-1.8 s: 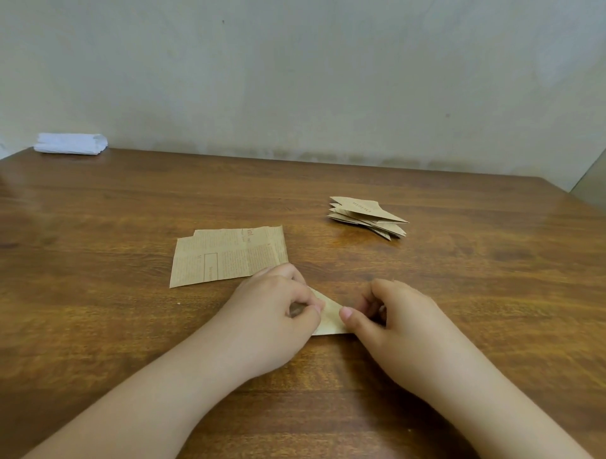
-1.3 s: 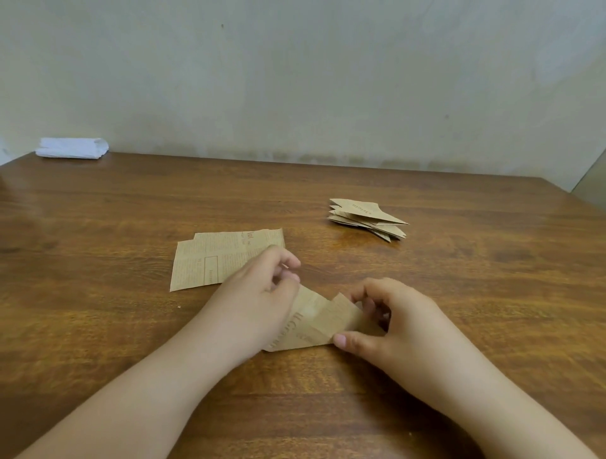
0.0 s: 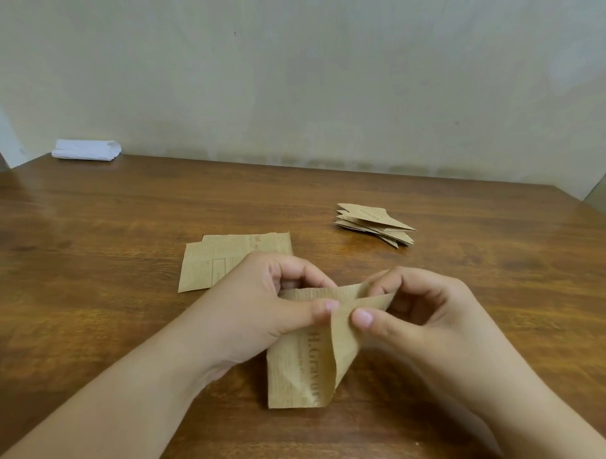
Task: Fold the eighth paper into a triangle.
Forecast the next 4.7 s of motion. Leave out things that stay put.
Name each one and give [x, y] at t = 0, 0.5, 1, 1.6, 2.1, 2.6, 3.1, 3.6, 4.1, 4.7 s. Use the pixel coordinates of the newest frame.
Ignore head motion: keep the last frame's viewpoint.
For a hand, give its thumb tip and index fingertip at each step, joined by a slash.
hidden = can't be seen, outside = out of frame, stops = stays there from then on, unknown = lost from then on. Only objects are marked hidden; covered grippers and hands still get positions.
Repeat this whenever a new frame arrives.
brown printed paper sheet: [322, 339] [331, 329] [328, 321] [328, 323] [330, 324] [326, 323] [337, 320] [330, 277] [357, 260] [332, 227]
left hand: [349, 314]/[353, 300] [347, 300]/[357, 273] [344, 295]/[356, 270] [345, 297]/[353, 274] [345, 297]/[353, 273] [344, 295]/[349, 271] [325, 288]/[347, 257] [298, 255]/[294, 238] [267, 273]/[325, 253] [339, 260]/[332, 236]
right hand: [354, 327]/[360, 323] [370, 304]/[380, 295] [387, 287]/[394, 247] [394, 279]/[391, 283] [399, 279]/[390, 285] [401, 277]/[396, 286] [398, 276]/[392, 250] [390, 306]/[390, 290] [419, 279]/[416, 270] [406, 266]/[401, 275]

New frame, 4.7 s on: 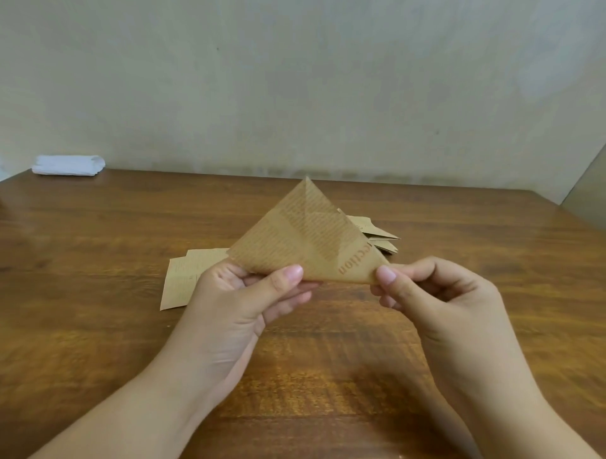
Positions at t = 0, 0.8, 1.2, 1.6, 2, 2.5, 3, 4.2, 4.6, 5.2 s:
brown printed paper sheet: [309, 241] [336, 343] [365, 355] [362, 325] [366, 322] [367, 321] [376, 316] [376, 311] [377, 312] [382, 313]
left hand: [314, 275]/[310, 249] [320, 334]/[324, 274] [351, 314]/[336, 287] [325, 302]/[321, 280] [327, 300]/[324, 281] [322, 295]/[325, 288] [311, 281]/[318, 275] [297, 271]/[312, 271] [310, 291]/[318, 271] [312, 289]/[322, 269]
right hand: [381, 279]/[378, 287] [334, 339]/[321, 283] [340, 345]/[349, 353] [362, 309]/[353, 309] [354, 309]/[337, 301] [359, 294]/[340, 304] [370, 293]/[353, 309] [368, 289]/[353, 294] [373, 288]/[354, 290] [374, 289]/[356, 294]

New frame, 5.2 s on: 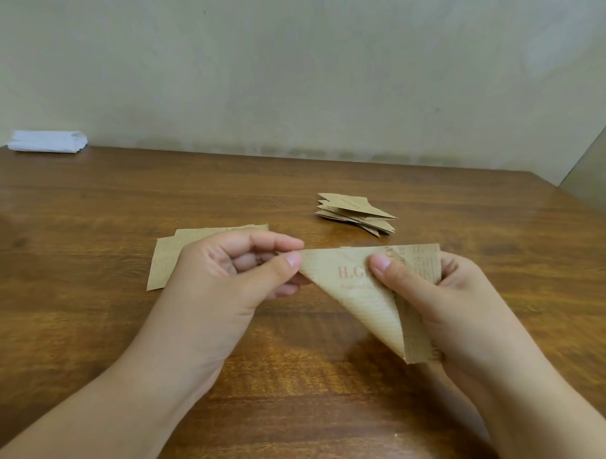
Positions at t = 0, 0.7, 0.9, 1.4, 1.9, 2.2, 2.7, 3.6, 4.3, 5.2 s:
brown printed paper sheet: [381, 290] [380, 290] [380, 290] [381, 291] [379, 289] [371, 298] [363, 308] [348, 320] [344, 326] [346, 327]
left hand: [306, 265]/[317, 244] [306, 261]/[303, 238] [296, 251]/[304, 238] [303, 258]/[303, 228] [300, 259]/[294, 241] [293, 270]/[290, 257] [312, 288]/[320, 275] [323, 319]/[335, 313] [320, 318]/[329, 311] [329, 329]/[329, 311]
right hand: [373, 264]/[352, 271] [374, 261]/[357, 270] [374, 262]/[358, 269] [373, 264]/[357, 271] [374, 255]/[353, 270] [362, 270]/[346, 281] [353, 283]/[337, 280] [317, 298]/[343, 301] [330, 341]/[314, 347] [350, 329]/[367, 351]

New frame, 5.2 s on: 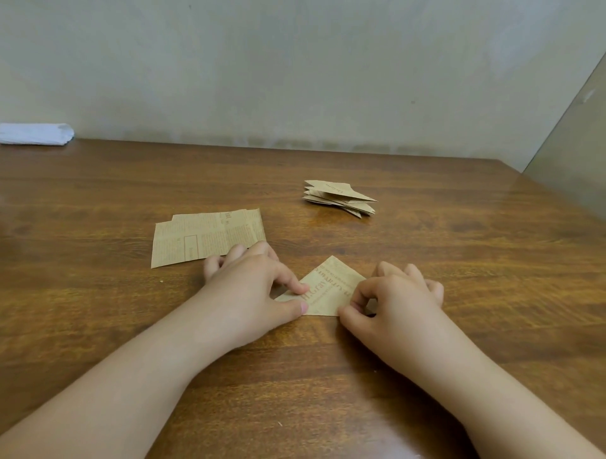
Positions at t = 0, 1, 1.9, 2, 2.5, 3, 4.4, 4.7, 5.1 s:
brown printed paper sheet: [333, 292] [332, 288] [345, 274] [347, 274] [348, 274] [355, 251] [351, 251] [356, 245] [357, 244]
left hand: [318, 293]/[318, 280] [312, 276]/[292, 271] [324, 258]/[330, 254] [324, 258]/[331, 256] [324, 258]/[330, 256] [307, 244]/[316, 239] [305, 238]/[308, 234] [297, 232]/[301, 229] [294, 229]/[302, 233]
right hand: [337, 292]/[352, 311] [332, 256]/[334, 236] [339, 264]/[324, 261] [338, 263]/[322, 262] [339, 263]/[323, 263] [351, 238]/[338, 243] [345, 234]/[334, 240] [356, 228]/[340, 232] [355, 228]/[340, 232]

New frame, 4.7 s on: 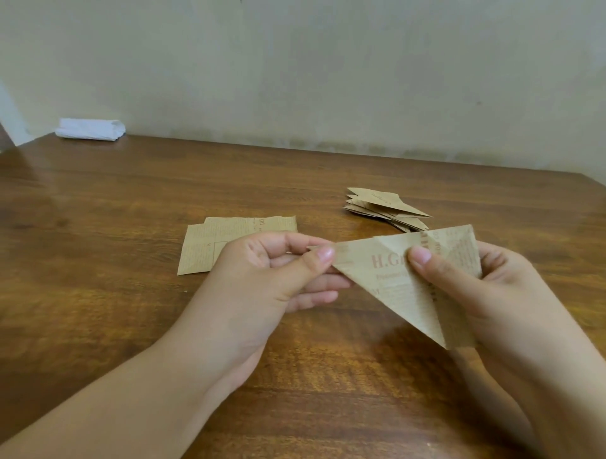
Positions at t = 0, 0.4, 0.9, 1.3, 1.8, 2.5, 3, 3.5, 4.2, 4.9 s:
brown printed paper sheet: [415, 279] [415, 278] [408, 290] [396, 302] [380, 320] [375, 317] [369, 319] [372, 321] [373, 322] [378, 325]
left hand: [339, 256]/[344, 251] [335, 252]/[344, 255] [332, 266]/[335, 265] [350, 283]/[352, 265] [350, 304]/[361, 291] [353, 307]/[364, 291] [350, 310]/[363, 292] [349, 312]/[361, 293] [345, 310]/[360, 293] [349, 309]/[365, 295]
right hand: [415, 258]/[394, 259] [414, 257]/[392, 259] [398, 269]/[384, 275] [383, 275]/[368, 284] [356, 297]/[377, 316] [345, 293]/[369, 306] [374, 292]/[361, 291] [365, 360]/[356, 366] [386, 329]/[398, 353] [347, 330]/[362, 342]

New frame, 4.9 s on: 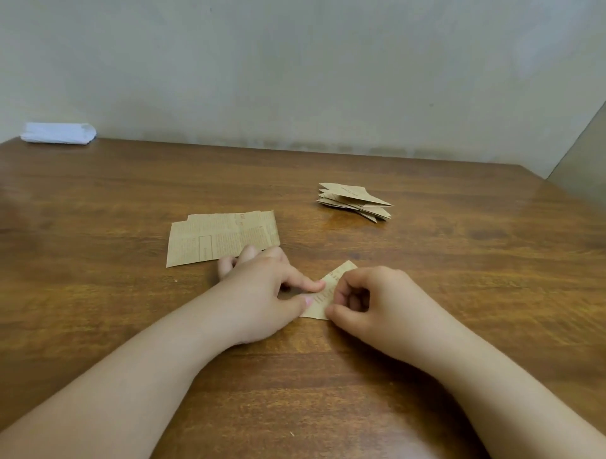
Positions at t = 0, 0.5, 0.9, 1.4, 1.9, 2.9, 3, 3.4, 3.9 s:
brown printed paper sheet: [347, 295] [345, 295] [344, 296] [340, 296] [340, 295] [351, 303] [350, 307] [358, 306] [317, 246]
left hand: [323, 284]/[336, 272] [331, 295]/[331, 271] [306, 298]/[327, 267] [288, 299]/[308, 272] [306, 305]/[310, 294] [292, 301]/[299, 272] [288, 286]/[298, 265] [292, 257]/[293, 235] [302, 237]/[307, 245]
right hand: [322, 301]/[334, 309] [324, 300]/[339, 313] [325, 300]/[336, 311] [326, 300]/[337, 314] [312, 309]/[331, 317] [329, 316]/[310, 252] [333, 334]/[306, 269] [329, 311]/[334, 275] [331, 234]/[331, 232]

